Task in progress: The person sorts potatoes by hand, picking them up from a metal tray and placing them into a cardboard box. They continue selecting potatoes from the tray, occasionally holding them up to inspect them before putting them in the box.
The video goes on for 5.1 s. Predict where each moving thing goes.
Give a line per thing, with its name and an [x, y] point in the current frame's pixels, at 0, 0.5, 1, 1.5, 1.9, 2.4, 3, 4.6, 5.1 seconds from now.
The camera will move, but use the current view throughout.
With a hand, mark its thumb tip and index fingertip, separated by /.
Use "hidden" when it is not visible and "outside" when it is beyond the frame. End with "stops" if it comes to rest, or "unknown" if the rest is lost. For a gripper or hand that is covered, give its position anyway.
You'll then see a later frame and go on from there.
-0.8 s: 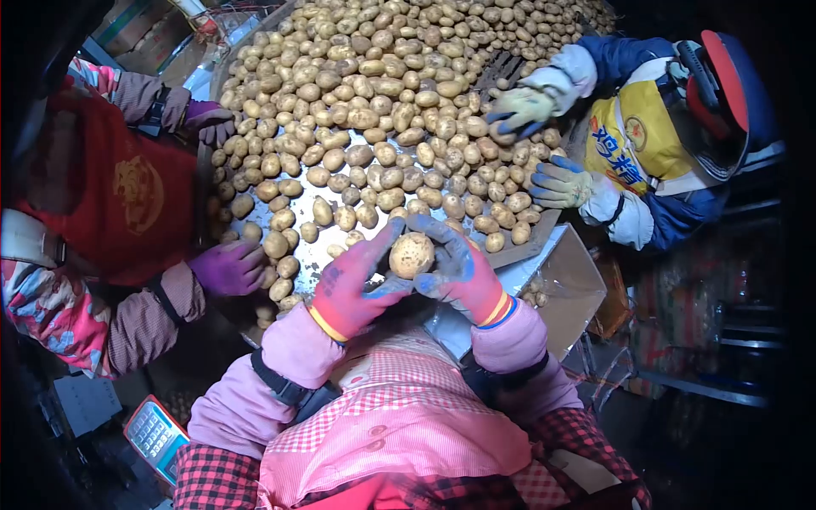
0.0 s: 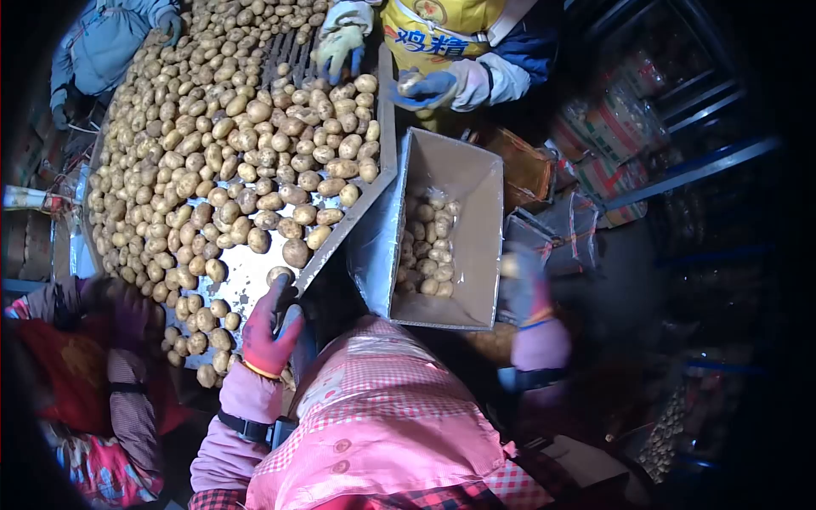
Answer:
oval yellow potato: hidden hidden hidden hidden hidden [224, 212] [313, 217] hidden hidden
left hand: [297, 318]/[283, 278] [283, 342]/[270, 313] [254, 376]/[242, 355] [247, 368]/[236, 350] [247, 367]/[233, 349] [250, 367]/[240, 349] [258, 341]/[252, 318] [295, 309]/[293, 283] [245, 346]/[233, 326]
right hand: [509, 268]/[509, 254] [522, 256]/[537, 238] [264, 262]/[258, 218] [204, 184]/[193, 165] [192, 213]/[187, 191] [222, 239]/[210, 211] [327, 206]/[322, 201] [573, 331]/[581, 330] [325, 249]/[321, 218]

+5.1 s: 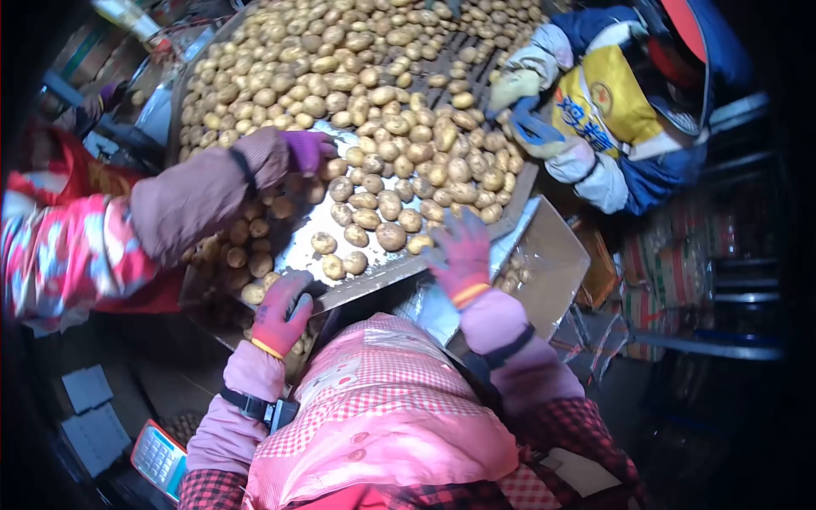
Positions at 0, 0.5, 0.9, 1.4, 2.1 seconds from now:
large round brown potato: [391, 236] [415, 230] hidden hidden hidden
oblong tan potato: hidden hidden hidden [409, 189] [495, 116]
left hand: [307, 304]/[305, 278] [294, 311]/[294, 290] [330, 290]/[332, 268] [299, 298]/[298, 278] unknown
right hand: [432, 259]/[444, 230] [450, 208]/[406, 207] [514, 249]/[516, 237] [420, 202]/[427, 164] [493, 113]/[496, 102]

